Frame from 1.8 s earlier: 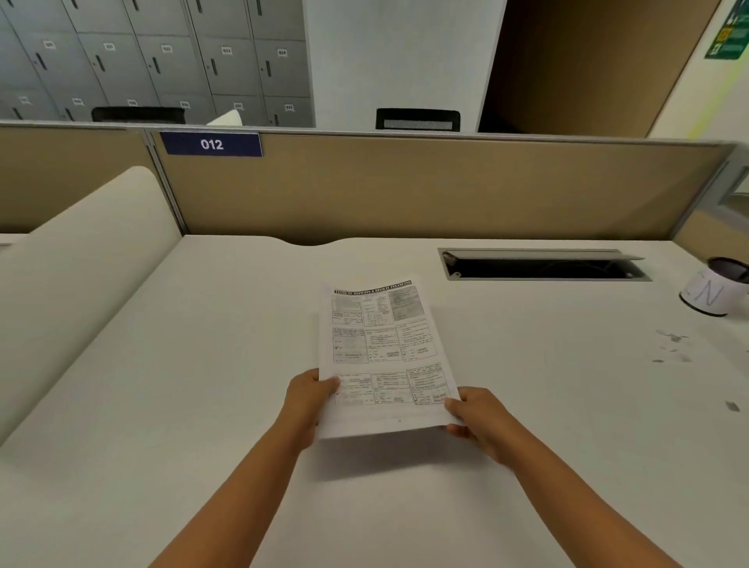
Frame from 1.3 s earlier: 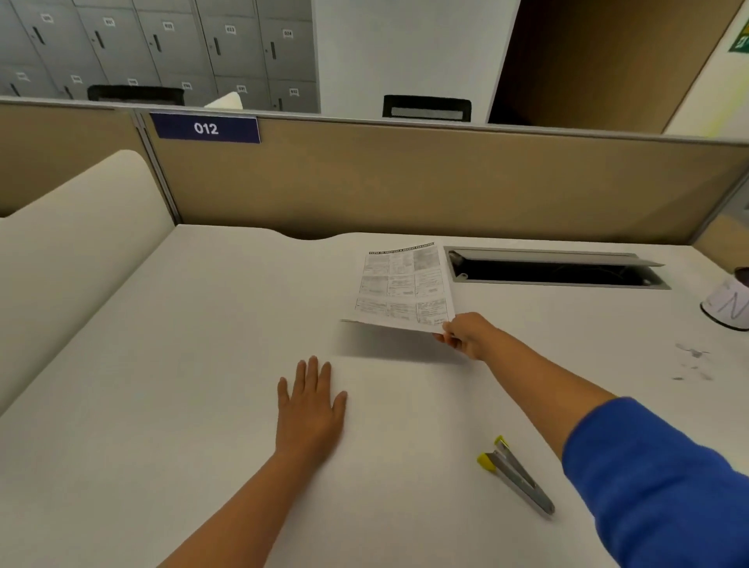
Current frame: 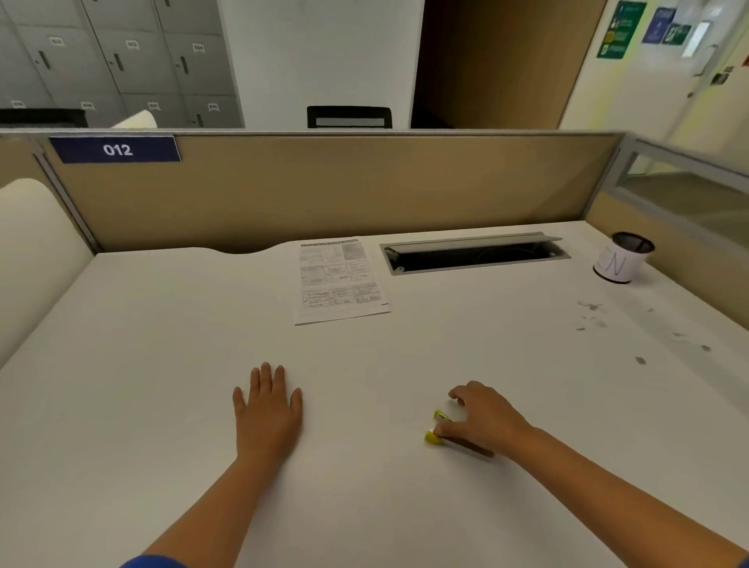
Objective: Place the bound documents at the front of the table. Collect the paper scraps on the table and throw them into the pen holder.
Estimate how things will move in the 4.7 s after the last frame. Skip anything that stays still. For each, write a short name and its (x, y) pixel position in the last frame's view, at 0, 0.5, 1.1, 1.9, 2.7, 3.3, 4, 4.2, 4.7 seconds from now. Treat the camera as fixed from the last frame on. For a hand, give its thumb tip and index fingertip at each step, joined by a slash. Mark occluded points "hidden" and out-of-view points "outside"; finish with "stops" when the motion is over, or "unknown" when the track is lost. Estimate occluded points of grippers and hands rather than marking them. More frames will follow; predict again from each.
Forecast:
silver and yellow stapler: (456, 438) (454, 431) (458, 402) (452, 290) stops
left hand: (292, 388)/(276, 364) (290, 396)/(277, 369) (306, 400)/(293, 376) (422, 378)/(408, 376) (424, 375)/(406, 370) (411, 380)/(405, 379) (570, 376)/(565, 357) (593, 366)/(580, 341) (596, 339)/(589, 323)
right hand: (430, 424)/(447, 391) (455, 443)/(456, 428) (454, 402)/(447, 408) (462, 291)/(459, 289) (454, 291)/(446, 274) (542, 329)/(532, 316) (682, 383)/(674, 375) (717, 379)/(709, 373) (721, 351)/(714, 342)

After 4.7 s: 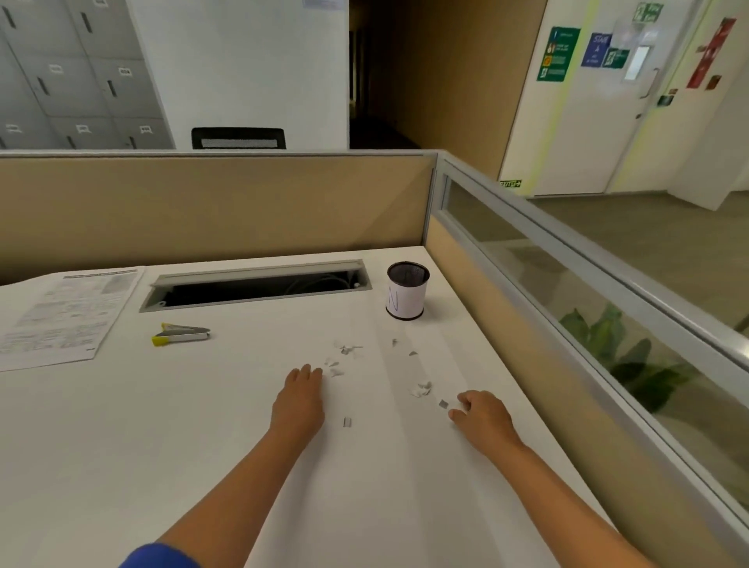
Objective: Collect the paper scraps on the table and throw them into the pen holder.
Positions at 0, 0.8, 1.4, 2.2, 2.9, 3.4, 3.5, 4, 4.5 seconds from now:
small grey paper scrap: (348, 422) (348, 422) (348, 422) (348, 422) (331, 397) (320, 381) (324, 374) hidden hidden
small grey paper scrap: (444, 404) (465, 383) hidden hidden hidden (423, 264) (412, 273) hidden hidden
left hand: (306, 393)/(317, 372) (312, 375)/(318, 365) (331, 364)/(332, 370) (348, 391)/(344, 393) (337, 399)/(341, 406) (320, 368)/(323, 373) (327, 365)/(329, 364) (381, 278)/(385, 271) (414, 244)/(406, 250)
right hand: (452, 406)/(462, 393) (461, 375)/(453, 373) (427, 388)/(423, 389) (432, 378)/(431, 385) (450, 373)/(447, 376) (423, 264)/(421, 256) (417, 261)/(413, 255) (438, 265)/(430, 265) (446, 281)/(440, 284)

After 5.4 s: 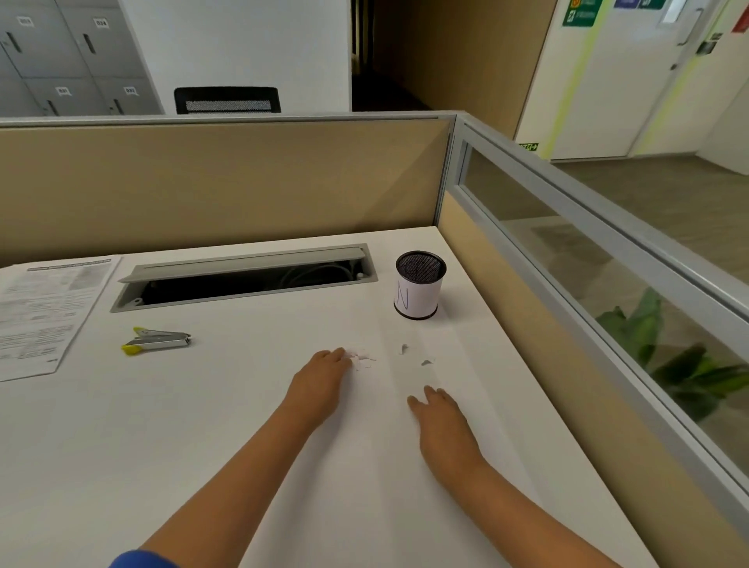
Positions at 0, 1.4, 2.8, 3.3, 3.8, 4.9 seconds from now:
bunch of torn paper scraps: (356, 357) (356, 357) (351, 290) hidden hidden hidden
left hand: (323, 376)/(353, 358) (332, 350)/(340, 350) (359, 284)/(365, 279) (412, 225)/(406, 234) (334, 348)/(320, 324) (325, 371)/(307, 340)
right hand: (433, 415)/(412, 380) (423, 357)/(431, 351) (453, 266)/(441, 249) (468, 282)/(463, 269) (405, 343)/(400, 328) (370, 367)/(355, 358)

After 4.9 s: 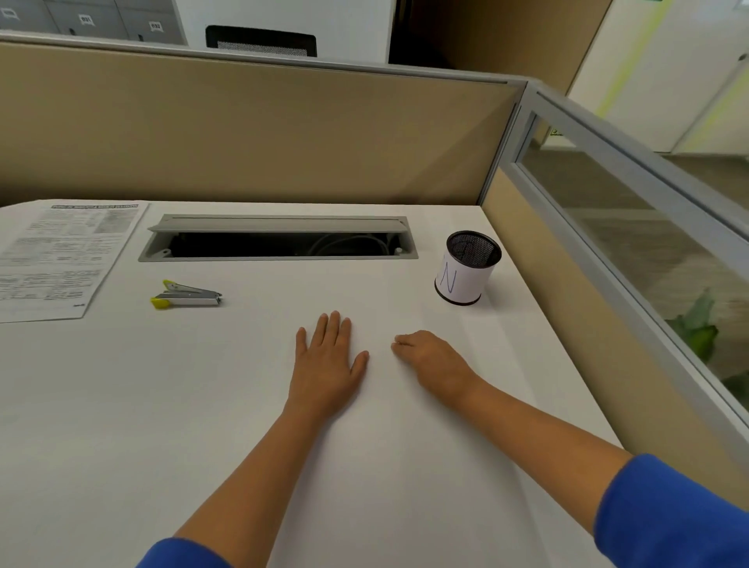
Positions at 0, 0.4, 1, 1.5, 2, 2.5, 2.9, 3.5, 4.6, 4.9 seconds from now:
right hand: (409, 350)/(392, 339) (420, 328)/(413, 321) (482, 231)/(467, 224) (411, 349)/(412, 350) (433, 347)/(421, 349) (432, 351)/(418, 349) (436, 342)/(428, 348) (425, 341)/(416, 349) (420, 344)/(411, 351) (418, 346)/(411, 335)

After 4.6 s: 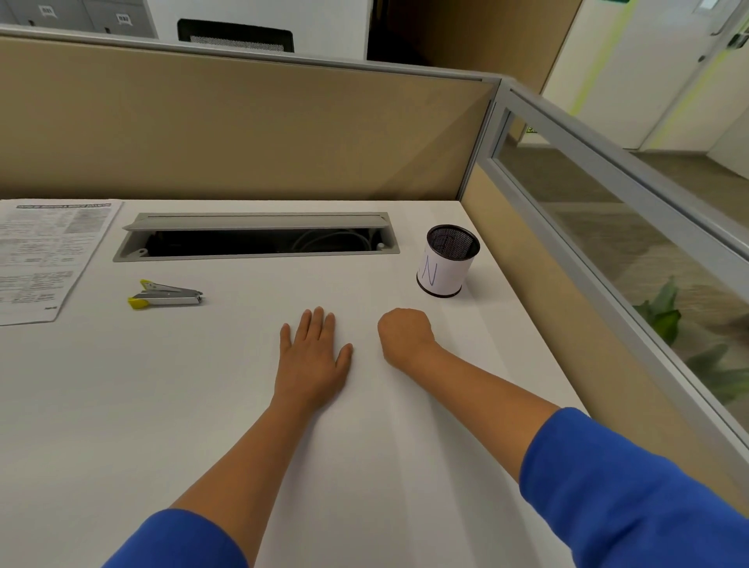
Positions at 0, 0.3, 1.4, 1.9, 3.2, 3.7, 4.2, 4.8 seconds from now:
left hand: (345, 342)/(328, 310) (345, 342)/(327, 310) (345, 341)/(328, 310) (346, 342)/(328, 309) (345, 340)/(328, 308) (345, 341)/(328, 308) (344, 341)/(327, 308) (316, 349)/(310, 322)
right hand: (404, 336)/(395, 342) (402, 338)/(395, 328) (409, 337)/(415, 337) (371, 302)/(366, 299) (370, 306)/(365, 304) (367, 304)/(366, 305) (386, 325)/(375, 312) (453, 395)/(430, 361)

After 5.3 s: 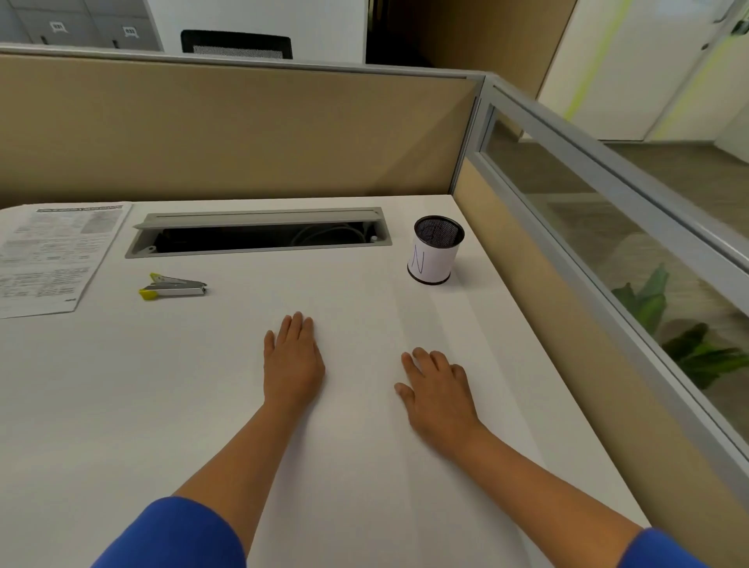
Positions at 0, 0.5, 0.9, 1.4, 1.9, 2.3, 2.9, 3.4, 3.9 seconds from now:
right hand: (401, 380)/(407, 351) (432, 363)/(415, 352) (425, 345)/(421, 349) (426, 344)/(423, 345) (442, 347)/(425, 341) (442, 347)/(427, 342) (447, 334)/(442, 333) (454, 233)/(446, 230) (453, 211)/(442, 210)

